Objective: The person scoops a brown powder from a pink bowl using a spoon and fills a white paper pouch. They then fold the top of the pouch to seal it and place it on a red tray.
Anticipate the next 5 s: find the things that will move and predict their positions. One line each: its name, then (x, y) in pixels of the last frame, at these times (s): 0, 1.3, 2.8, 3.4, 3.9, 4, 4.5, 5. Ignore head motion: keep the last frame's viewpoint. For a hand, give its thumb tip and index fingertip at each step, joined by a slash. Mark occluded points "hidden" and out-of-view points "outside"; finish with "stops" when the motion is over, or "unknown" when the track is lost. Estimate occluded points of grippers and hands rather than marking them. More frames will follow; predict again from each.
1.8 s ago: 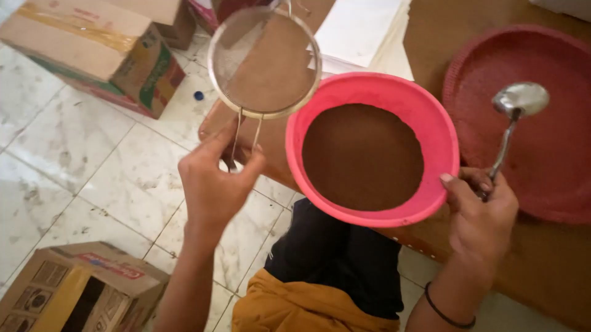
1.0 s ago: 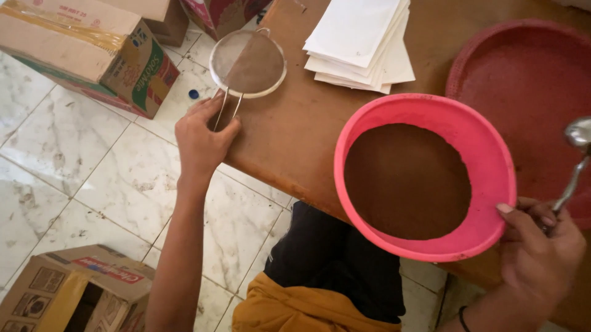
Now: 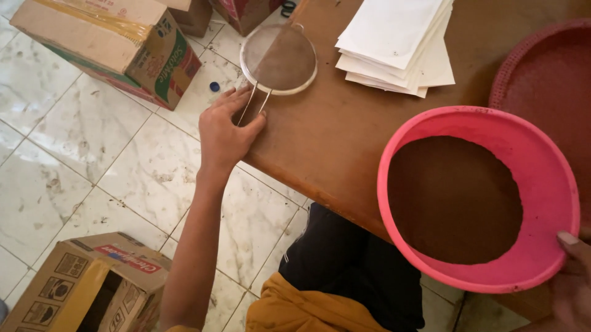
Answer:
metal mesh strainer: (278, 61) (294, 61) stops
pink bowl of brown powder: (476, 198) (497, 204) (505, 200) stops
round red tray: (554, 97) (554, 97) outside outside outside outside outside outside
left hand: (262, 115)/(252, 89) (446, 177)/(454, 153) (561, 85)/(549, 67) (570, 84)/(559, 68) (575, 88)/(564, 72) (568, 89)/(560, 71) (575, 90)/(564, 74) (584, 95)/(573, 76)
right hand: (562, 234)/(558, 217) outside outside outside outside outside outside outside

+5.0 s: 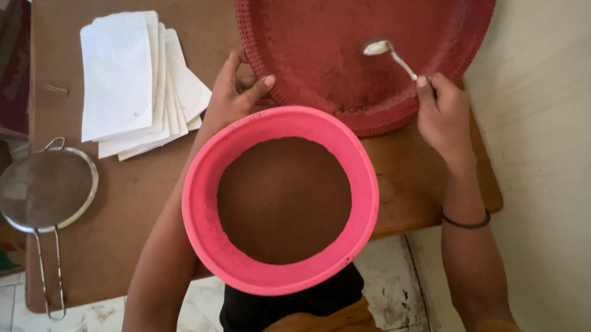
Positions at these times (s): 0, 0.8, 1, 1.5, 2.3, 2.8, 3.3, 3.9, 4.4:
metal spoon: (399, 61) (376, 65) (348, 91) (413, 106) (414, 83) (431, 74) (446, 85) (339, 129) (326, 136)
round red tray: (363, 30) (361, 32) (360, 32) (360, 31) (360, 31) (351, 42) (355, 55) stops
left hand: (274, 77)/(262, 63) (270, 78)/(259, 68) (270, 78)/(260, 64) (269, 78)/(259, 66) (269, 80)/(260, 62) (267, 89)/(255, 78) (217, 64)/(200, 53) (230, 242)/(266, 223) (74, 148)/(69, 124)
right hand: (423, 76)/(431, 104) (399, 79)/(394, 99) (370, 95)/(369, 108) (437, 113)/(433, 127) (434, 93)/(430, 114) (448, 94)/(433, 109) (464, 110)/(448, 129) (375, 148)/(365, 163) (365, 145)/(369, 182)

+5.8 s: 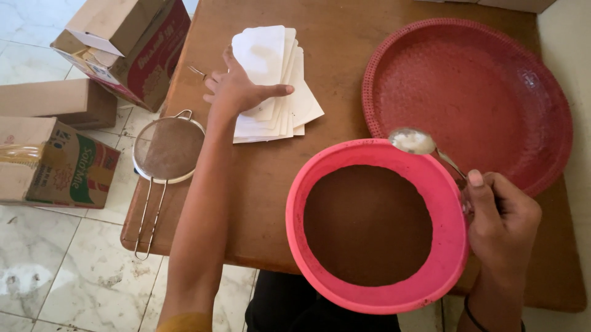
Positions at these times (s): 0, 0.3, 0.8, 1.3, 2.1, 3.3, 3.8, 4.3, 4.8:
metal spoon: (446, 160) (445, 167) (444, 198) (447, 190) (434, 228) stops
white paper pouch: (258, 66) (253, 58) (268, 52) (295, 64) (313, 82) (95, 150) (196, 162) (279, 187) (295, 211)
left hand: (294, 91)/(225, 45) (283, 85)/(212, 41) (311, 84)/(217, 12) (344, 93)/(250, 23) (377, 130)/(263, 37) (96, 205)/(83, 195) (122, 210)/(139, 192) (345, 267)/(230, 133) (346, 275)/(257, 153)
right hand: (476, 173)/(473, 212) (477, 181)/(480, 219) (453, 221)/(481, 231) (465, 209)/(467, 205) (451, 214)/(463, 183) (269, 219)/(253, 89) (269, 179)/(298, 187) (320, 243)/(325, 249) (314, 293)/(319, 282)

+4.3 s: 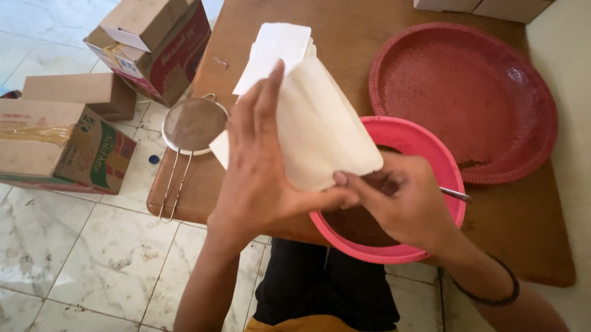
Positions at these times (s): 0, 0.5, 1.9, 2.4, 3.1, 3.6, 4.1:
white paper pouch: (305, 131) (319, 149) (312, 244) (337, 176) (330, 148) (357, 128) (357, 133)
left hand: (358, 199)/(276, 70) (358, 210)/(295, 88) (340, 277)/(337, 203) (344, 216)/(309, 127) (274, 203)/(254, 102) (257, 130)/(259, 117) (257, 138)/(258, 126)
right hand: (337, 179)/(340, 188) (334, 213)/(337, 209) (346, 251)/(367, 204) (380, 180)/(390, 127) (384, 154)/(382, 108) (434, 131)/(485, 129) (427, 136)/(445, 140)

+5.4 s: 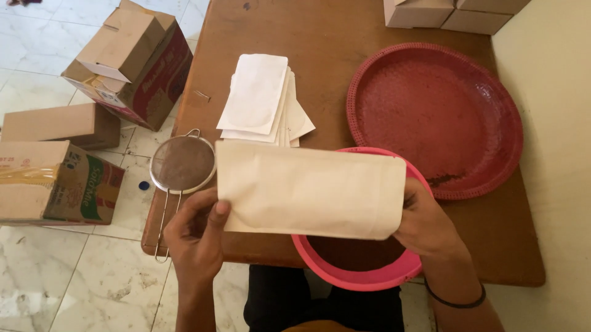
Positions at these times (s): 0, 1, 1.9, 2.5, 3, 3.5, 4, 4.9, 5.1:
metal spoon: (395, 203) (395, 203) (395, 203) (400, 205) (398, 202) (394, 201) (401, 205) (420, 198) (414, 199)
white paper pouch: (309, 189) (290, 204) (295, 203) (300, 196) (319, 196) (299, 195) (290, 193) stops
left hand: (225, 203)/(227, 192) (329, 226)/(293, 181) (317, 234)/(291, 164) (319, 226)/(304, 166) (335, 222)/(333, 165) (312, 234)/(318, 163) (313, 232)/(319, 160) (323, 229)/(334, 161) (326, 225)/(337, 163)
right hand: (358, 215)/(356, 201) (321, 218)/(307, 192) (365, 235)/(359, 216) (416, 216)/(426, 201) (416, 213)/(420, 202) (414, 201)/(410, 198) (430, 196)/(424, 198) (463, 181)/(459, 175) (459, 179)/(454, 173)

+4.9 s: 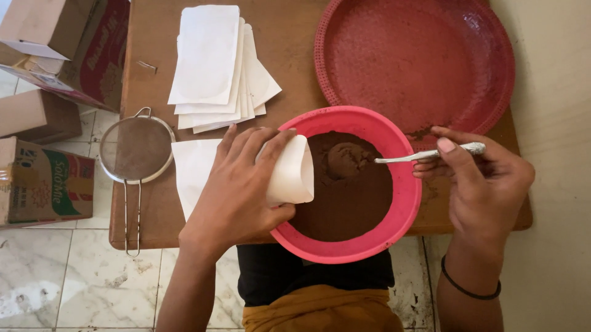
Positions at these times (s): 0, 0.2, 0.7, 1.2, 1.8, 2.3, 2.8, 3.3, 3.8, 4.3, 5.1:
metal spoon: (399, 160) (392, 161) (385, 163) (387, 161) (405, 166) (437, 171) (423, 176) (378, 202) (380, 201) (379, 196) (384, 193)
white paper pouch: (245, 175) (247, 174) (253, 171) (262, 171) (293, 170) (350, 166) (351, 166) (327, 172) (318, 161) stops
left hand: (291, 210)/(292, 133) (293, 205)/(297, 135) (306, 206)/(309, 130) (311, 201)/(324, 131) (343, 214)/(350, 129) (371, 224)/(362, 99) (378, 213)/(349, 101) (350, 217)/(304, 114) (348, 207)/(305, 90) (351, 203)/(304, 89) (353, 201)/(298, 88)
right hand: (442, 139)/(438, 132) (437, 138)/(432, 131) (415, 140)/(413, 133) (413, 135)/(411, 129) (432, 139)/(432, 125) (478, 142)/(496, 124) (481, 182)/(478, 142) (419, 251)/(406, 237) (463, 281)/(406, 262) (493, 281)/(428, 260) (487, 291)/(441, 257)

